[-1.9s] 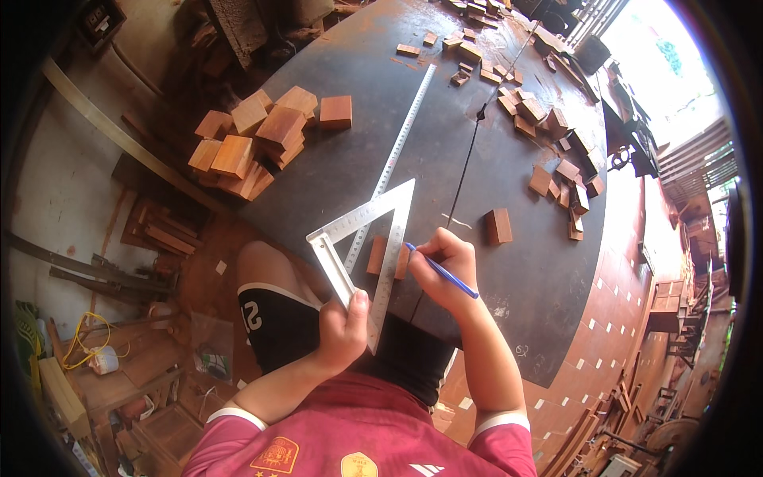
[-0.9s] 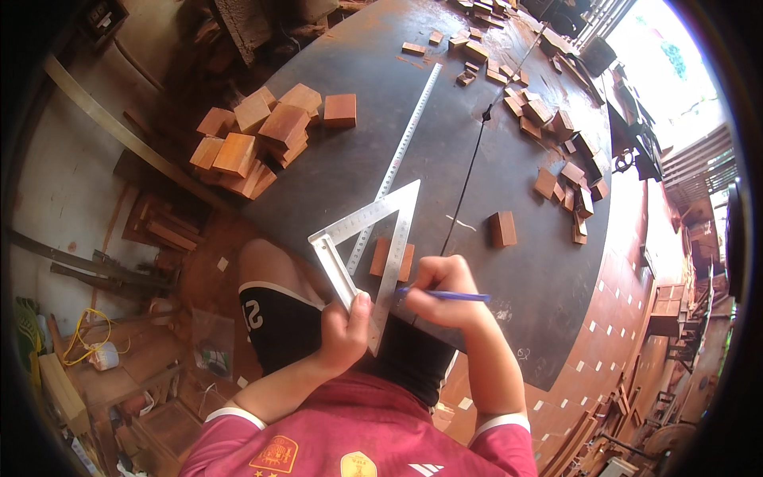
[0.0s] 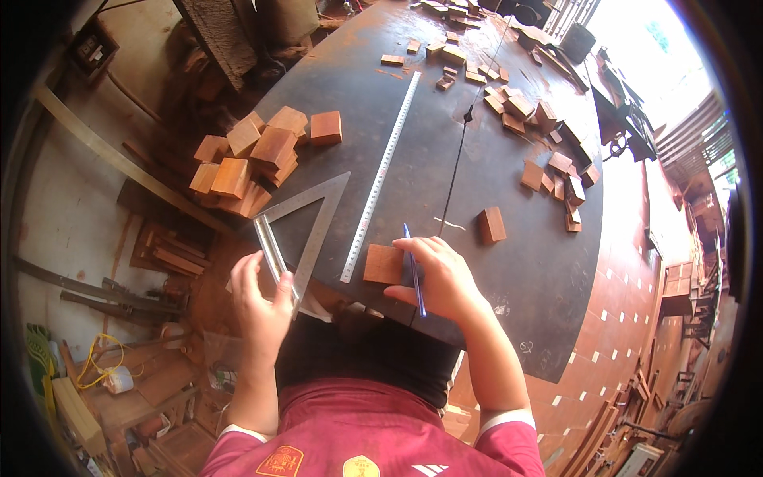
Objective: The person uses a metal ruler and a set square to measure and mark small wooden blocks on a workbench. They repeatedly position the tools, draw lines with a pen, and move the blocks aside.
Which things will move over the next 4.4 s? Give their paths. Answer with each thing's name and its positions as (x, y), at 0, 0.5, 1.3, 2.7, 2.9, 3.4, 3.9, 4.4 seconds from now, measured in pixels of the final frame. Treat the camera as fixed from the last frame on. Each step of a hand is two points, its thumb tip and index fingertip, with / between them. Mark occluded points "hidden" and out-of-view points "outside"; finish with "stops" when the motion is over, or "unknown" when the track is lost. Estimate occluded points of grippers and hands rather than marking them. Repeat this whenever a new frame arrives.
blue ballpoint pen: (414, 270) (412, 288) (424, 292) (402, 275) (397, 279) (500, 273) (551, 123) (584, 150)
small reddish wooden block: (384, 265) (371, 281) (381, 288) (275, 92) (283, 105) (311, 90) stops
small orange-brown wooden block: (545, 116) (545, 116) (545, 116) (545, 116) (545, 116) (545, 116) (544, 116) (554, 128)
left hand: (285, 274)/(262, 253) (358, 301)/(350, 264) (370, 323)/(350, 271) (282, 96)/(266, 96) (281, 104)/(263, 97) (222, 157)/(213, 136) (267, 318)/(259, 310) (264, 324)/(259, 310)
right hand: (394, 287)/(401, 242) (389, 303)/(385, 262) (400, 295)/(396, 272) (383, 279)/(383, 251) (379, 284)/(380, 255) (481, 250)/(493, 235) (543, 119)/(555, 121) (562, 133)/(566, 133)

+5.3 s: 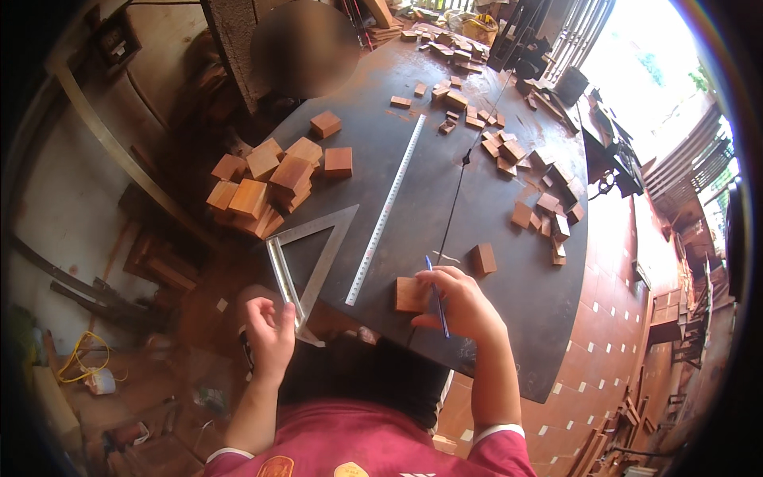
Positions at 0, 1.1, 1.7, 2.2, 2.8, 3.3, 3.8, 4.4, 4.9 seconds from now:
blue ballpoint pen: (438, 296) (413, 301) (406, 308) (405, 310) (405, 310) (414, 307) (412, 329) stops
small orange-brown wooden block: (412, 295) (392, 298) (382, 304) stops
left hand: (293, 305)/(280, 309) (351, 309)/(347, 311) (354, 309)/(354, 310) (353, 305)/(353, 306) (355, 309)/(355, 311) (358, 309)/(356, 311) stops
right hand: (415, 319)/(420, 277) (401, 320)/(400, 281) (390, 326)/(391, 289) (389, 328)/(390, 292) (390, 329)/(390, 292) (391, 314)/(395, 284) (379, 318)/(392, 316) stops

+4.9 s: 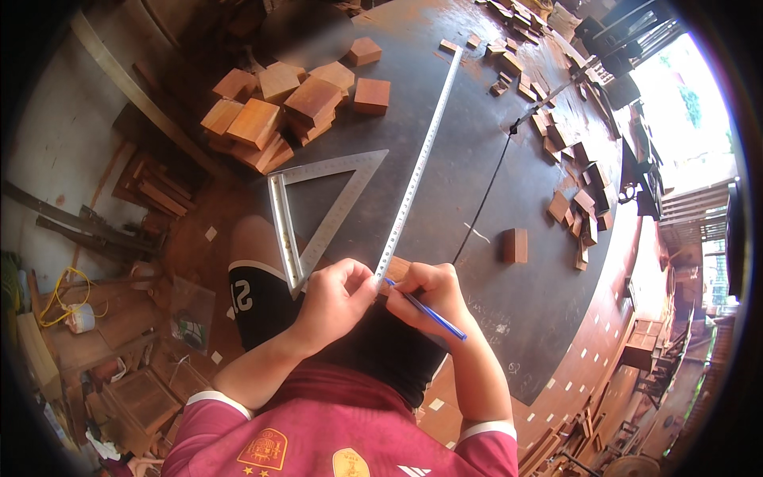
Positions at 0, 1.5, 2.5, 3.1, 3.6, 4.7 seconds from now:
metal triangular set square: (317, 207) (317, 207) (317, 207) (317, 207) (317, 207) (353, 254)
blue ballpoint pen: (426, 309) (432, 301) (428, 296) (426, 297) (444, 284) (420, 278)
left hand: (373, 279)/(369, 281) (375, 281)/(372, 282) (375, 279)/(371, 282) (370, 277)/(367, 279) (281, 249)/(262, 230) (356, 319)/(347, 310)
right hand: (389, 292)/(406, 295) (397, 278)/(415, 280) (388, 277)/(411, 281) (391, 278)/(410, 282) (411, 269)/(425, 248) (391, 289)/(418, 241)

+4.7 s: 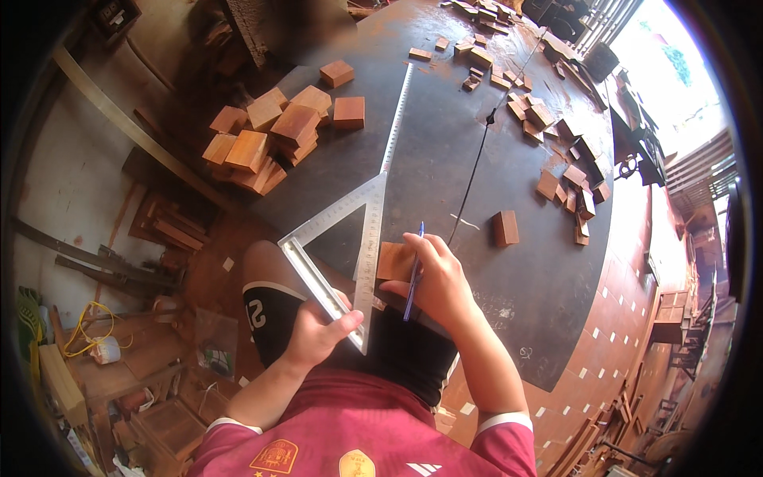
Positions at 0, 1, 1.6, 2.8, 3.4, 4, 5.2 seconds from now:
metal triangular set square: (343, 253) (358, 257) (359, 259) (360, 263) (359, 261) (368, 261) (374, 262)
blue ballpoint pen: (414, 272) (444, 278) (441, 273) (433, 286) (452, 283) (467, 268) (455, 270)
left hand: (357, 316)/(349, 309) (367, 315)/(362, 314) (367, 317)/(361, 314) (368, 319)/(362, 323) (369, 317)/(363, 317) (374, 316)/(369, 318) (381, 315)/(377, 320)
right hand: (388, 286)/(407, 236) (410, 258)/(418, 258) (405, 254)/(420, 262) (398, 266)/(418, 274) (414, 270)/(426, 274) (433, 253)/(437, 256) (425, 253)/(431, 258)

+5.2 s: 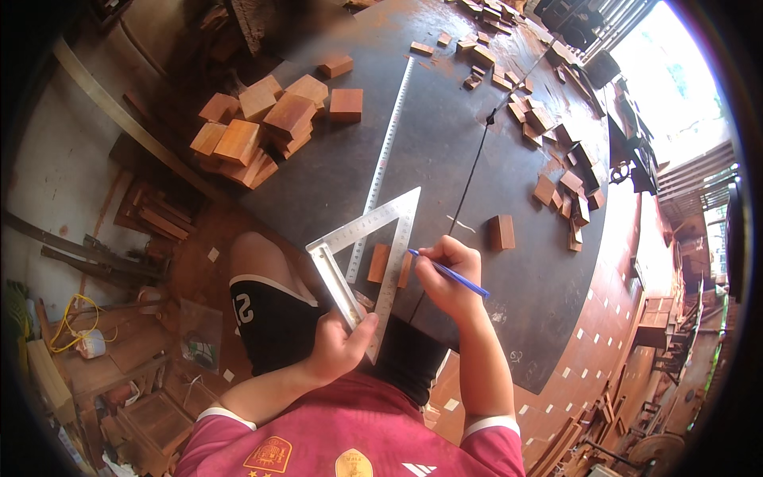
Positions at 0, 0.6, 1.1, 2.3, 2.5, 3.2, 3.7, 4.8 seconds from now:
metal triangular set square: (367, 262) (367, 263) (366, 264) (316, 238) (291, 225) (288, 209) (299, 205) (299, 205)
blue ballpoint pen: (449, 273) (445, 275) (444, 279) (457, 268) (455, 267) (417, 266) (446, 259) (451, 262)
small orange-brown wooden block: (390, 266) (390, 266) (390, 266) (390, 266) (390, 266) (402, 252) (398, 247) (411, 247)
left hand: (374, 318)/(369, 322) (374, 318)/(367, 327) (374, 319)/(368, 323) (312, 286)/(311, 298) (283, 268)/(283, 277) (281, 256)/(282, 246) (303, 263)/(289, 242) (331, 264)/(325, 265)
right hand: (420, 255)/(426, 260) (420, 257)/(424, 260) (416, 260)/(424, 267) (429, 244)/(431, 247) (426, 236)/(428, 243) (388, 273)/(414, 242) (405, 260)/(422, 240) (416, 270)/(430, 235)

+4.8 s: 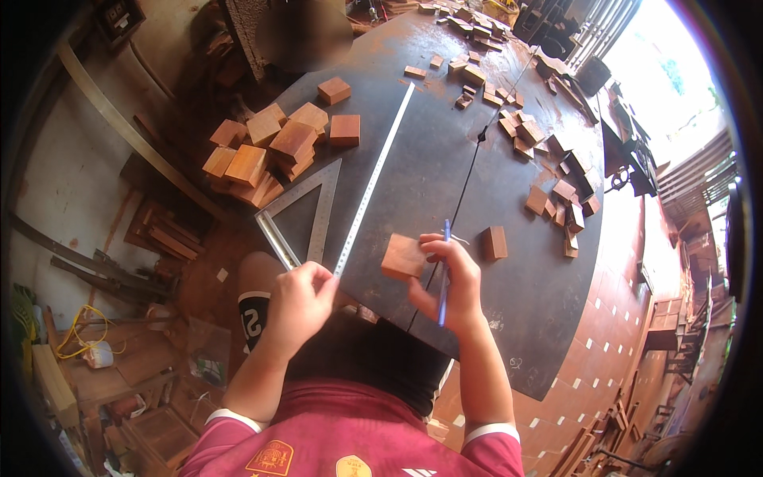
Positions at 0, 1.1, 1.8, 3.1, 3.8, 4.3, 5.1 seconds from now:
long steel ruler: (373, 180) (413, 200) (402, 199) stops
blue ballpoint pen: (445, 272) (420, 277) (430, 273) (430, 257) (426, 252) (433, 254) (505, 279)
small orange-brown wooden block: (404, 258) (397, 270) (401, 262) (414, 248) (412, 243) (416, 245) (456, 242)
left hand: (333, 277)/(327, 278) (354, 305)/(353, 306) (348, 305)/(343, 292) (292, 275)/(294, 278) (280, 291)/(266, 296) (356, 344)/(350, 334) (361, 318)/(362, 309)
right hand: (412, 281)/(424, 248) (397, 290)/(406, 251) (397, 273)/(414, 246) (402, 265)/(429, 230) (397, 265)/(429, 224) (402, 263)/(434, 225) (485, 250)/(454, 220)

